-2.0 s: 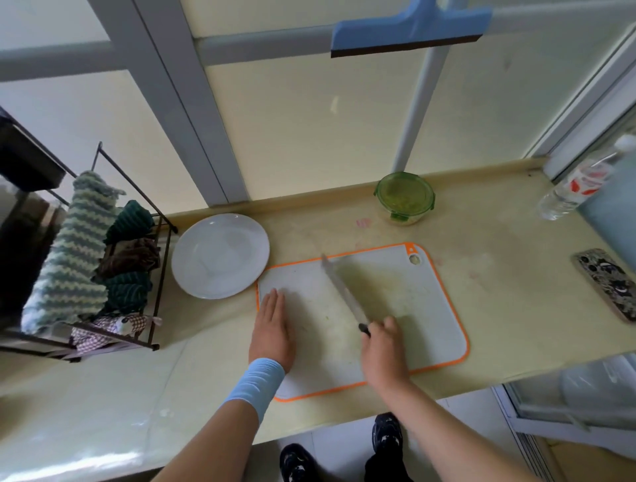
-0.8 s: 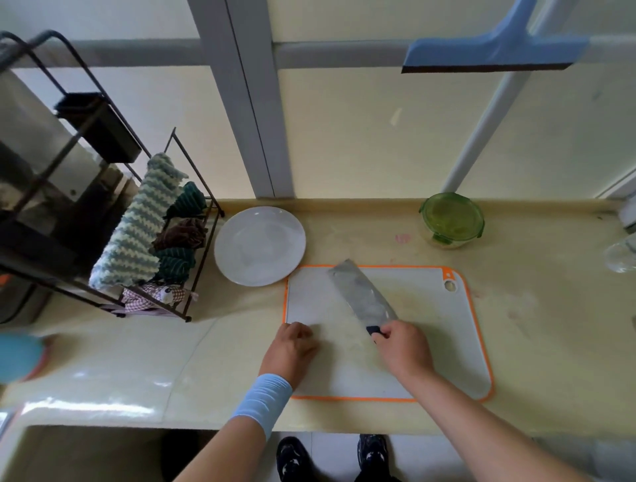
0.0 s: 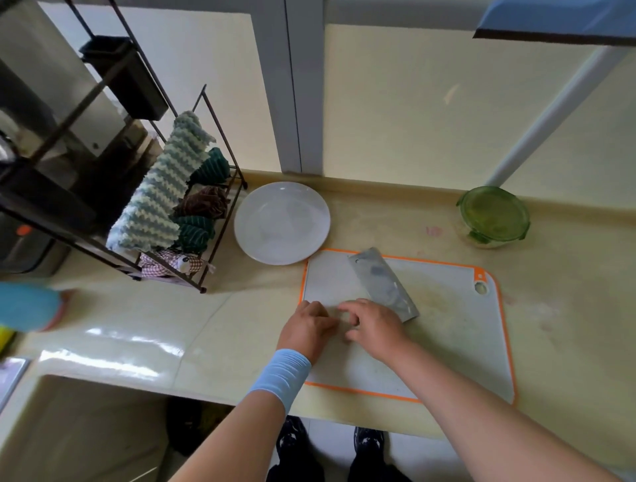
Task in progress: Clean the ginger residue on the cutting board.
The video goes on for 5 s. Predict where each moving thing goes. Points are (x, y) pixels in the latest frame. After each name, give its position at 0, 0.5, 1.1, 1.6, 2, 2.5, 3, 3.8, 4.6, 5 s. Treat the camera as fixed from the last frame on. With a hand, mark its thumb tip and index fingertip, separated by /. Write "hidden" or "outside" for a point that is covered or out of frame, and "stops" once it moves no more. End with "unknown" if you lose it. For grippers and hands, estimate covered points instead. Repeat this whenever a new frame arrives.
green and white striped knitted cloth: (162, 187) (162, 187) (162, 187) (162, 187) (162, 187) (162, 187) (162, 187) (167, 171) (233, 209) (315, 296)
left hand: (337, 330)/(337, 330) (316, 328)/(317, 332) (293, 323)/(302, 318) (306, 342)/(306, 340) (296, 333)/(296, 336) (140, 401)/(148, 396) (61, 435)/(81, 419) (135, 206)/(134, 174) (225, 152)/(209, 135) (332, 242)/(320, 257)
right hand: (345, 336)/(337, 311) (342, 314)/(341, 313) (347, 319)/(332, 307) (344, 312)/(345, 310) (327, 310)/(327, 308) (154, 389)/(155, 386) (71, 429)/(69, 428) (142, 211)/(164, 186) (216, 148)/(230, 163) (385, 298)/(397, 302)

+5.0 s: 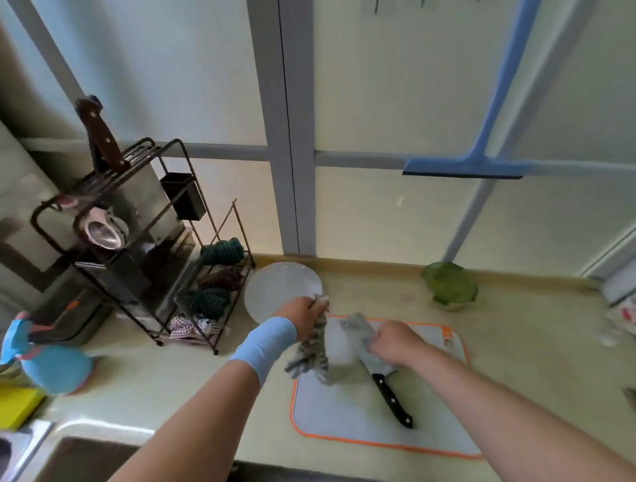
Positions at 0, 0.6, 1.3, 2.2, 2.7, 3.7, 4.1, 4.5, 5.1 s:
cleaver with black handle: (374, 362) (373, 348) (384, 274) (342, 269) (339, 246) (360, 274) (378, 279) (438, 275) (440, 274)
green and white striped knitted cloth: (312, 348) (322, 347) (331, 272) (297, 273) (348, 312) (300, 285) (321, 329) (354, 339) (387, 329)
left hand: (324, 301)/(316, 315) (326, 307)/(323, 320) (377, 279)/(373, 248) (282, 256)/(304, 244) (311, 274)/(334, 278) (289, 267)/(286, 253) (326, 294)/(330, 291) (373, 309)/(368, 319) (403, 301)/(400, 309)
right hand: (366, 346)/(377, 351) (392, 367)/(392, 364) (389, 264)/(393, 276) (375, 262)/(376, 278) (366, 247)/(370, 260) (387, 268)/(390, 281) (402, 286)/(413, 291) (460, 288)/(466, 283) (463, 281)/(461, 274)

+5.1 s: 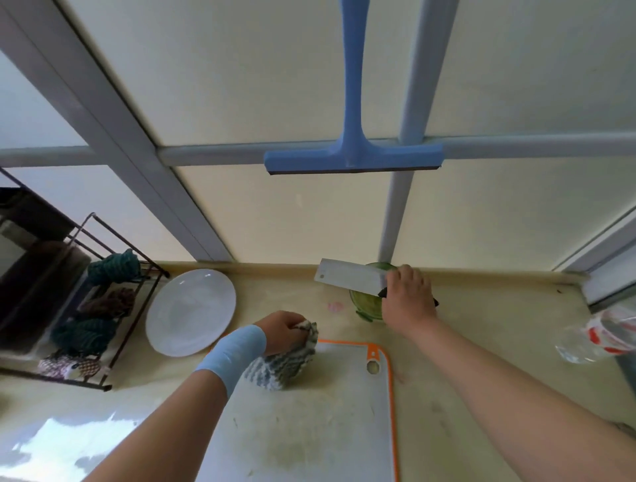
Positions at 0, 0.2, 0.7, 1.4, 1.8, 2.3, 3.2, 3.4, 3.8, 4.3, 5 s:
green and white striped knitted cloth: (285, 362) (290, 348) (309, 348) (372, 384) (321, 395) (283, 402) (246, 347) (217, 372) (266, 329) (266, 318) (230, 326)
left hand: (301, 330)/(301, 337) (295, 319)/(299, 326) (274, 335)/(286, 333) (288, 403)/(295, 372) (266, 391)/(277, 358) (226, 390)/(246, 361) (192, 379)/(207, 354) (192, 369)/(206, 349) (191, 358)/(207, 346) (173, 353)/(178, 349) (134, 374)/(148, 349)
right hand: (388, 294)/(390, 282) (304, 341)/(305, 335) (327, 321)/(311, 331) (344, 423)/(365, 380) (306, 439)/(300, 401) (288, 409)/(290, 375) (240, 369)/(235, 349) (220, 381)/(219, 373) (267, 346)/(265, 331) (269, 333)/(271, 317) (222, 349)/(217, 344)

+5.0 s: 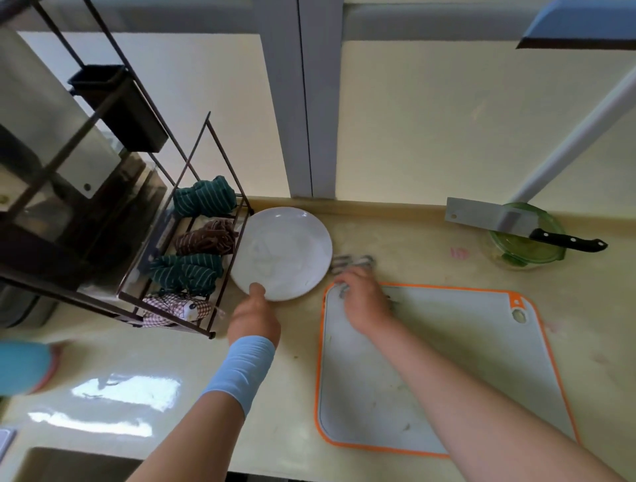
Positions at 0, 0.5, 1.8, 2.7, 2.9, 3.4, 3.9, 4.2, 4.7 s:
green and white striped knitted cloth: (353, 268) (388, 278) (375, 319) (389, 358) (473, 370) (419, 381) (389, 340) (254, 385) (292, 343)
left hand: (252, 318)/(259, 291) (320, 315)/(331, 296) (325, 333)/(335, 310) (339, 370)/(351, 343) (352, 369)/(365, 341) (314, 390)/(327, 351) (256, 370)/(275, 341) (229, 370)/(247, 341) (216, 357)/(239, 339)
right hand: (349, 293)/(335, 289) (386, 311)/(372, 295) (379, 353)/(360, 328) (409, 373)/(401, 346) (498, 366)/(480, 354) (412, 422)/(407, 381) (392, 377)/(392, 338) (267, 409)/(242, 383) (304, 372)/(292, 344)

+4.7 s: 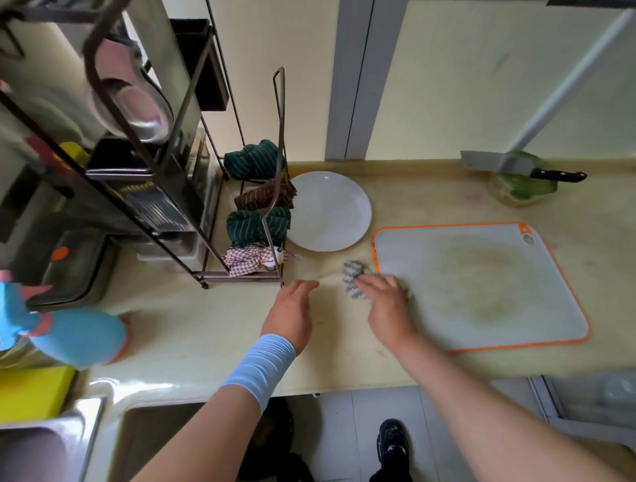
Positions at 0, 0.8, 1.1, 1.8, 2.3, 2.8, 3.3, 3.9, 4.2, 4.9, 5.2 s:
green and white striped knitted cloth: (360, 280) (307, 330) (322, 297) (283, 339) (210, 407) (197, 440) (183, 453) (180, 461) (192, 471) (188, 458) (215, 438)
left hand: (299, 298)/(314, 281) (267, 328)/(290, 305) (263, 308)/(291, 285) (261, 348)/(274, 326) (184, 430)/(191, 419) (172, 444)/(185, 414) (142, 460)/(132, 460) (159, 465)/(152, 455) (144, 447)/(159, 440) (162, 411)/(165, 398) (187, 445)/(205, 399)
right hand: (379, 299)/(357, 282) (312, 362)/(293, 332) (347, 312)/(328, 289) (290, 372)/(270, 352) (239, 432)/(201, 423) (226, 438)/(206, 425) (230, 437)/(230, 427) (204, 424)/(219, 453) (192, 436)/(196, 434) (178, 390)/(247, 353) (180, 441)/(205, 378)

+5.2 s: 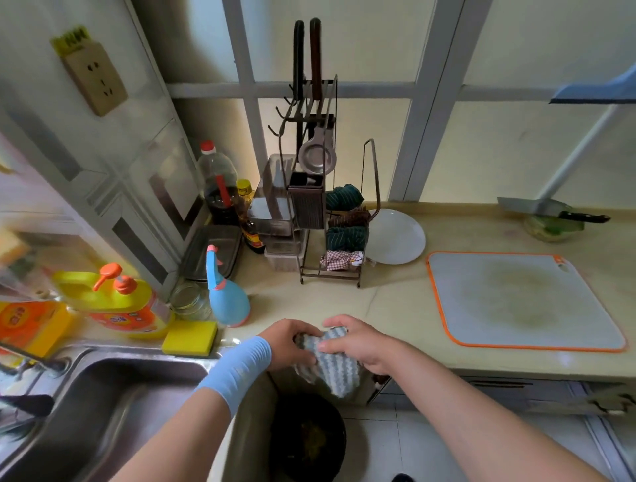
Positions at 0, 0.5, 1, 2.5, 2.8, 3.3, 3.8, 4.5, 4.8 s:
green and white striped knitted cloth: (330, 361) (473, 284) (550, 268) (459, 264) (532, 272) (538, 267) (478, 296) (496, 307) (482, 319)
left hand: (313, 361)/(321, 338) (459, 272)/(451, 264) (511, 271)/(505, 253) (437, 263)/(435, 258) (447, 275)/(443, 262) (471, 289)/(459, 279) (467, 284)/(456, 278) (455, 301)/(450, 293) (436, 307)/(442, 292)
right hand: (314, 351)/(321, 325) (480, 272)/(481, 274) (550, 270)/(547, 253) (464, 272)/(450, 260) (529, 289)/(522, 276) (535, 281)/(529, 263) (477, 311)/(460, 296) (496, 322)/(484, 303) (474, 335)/(467, 314)

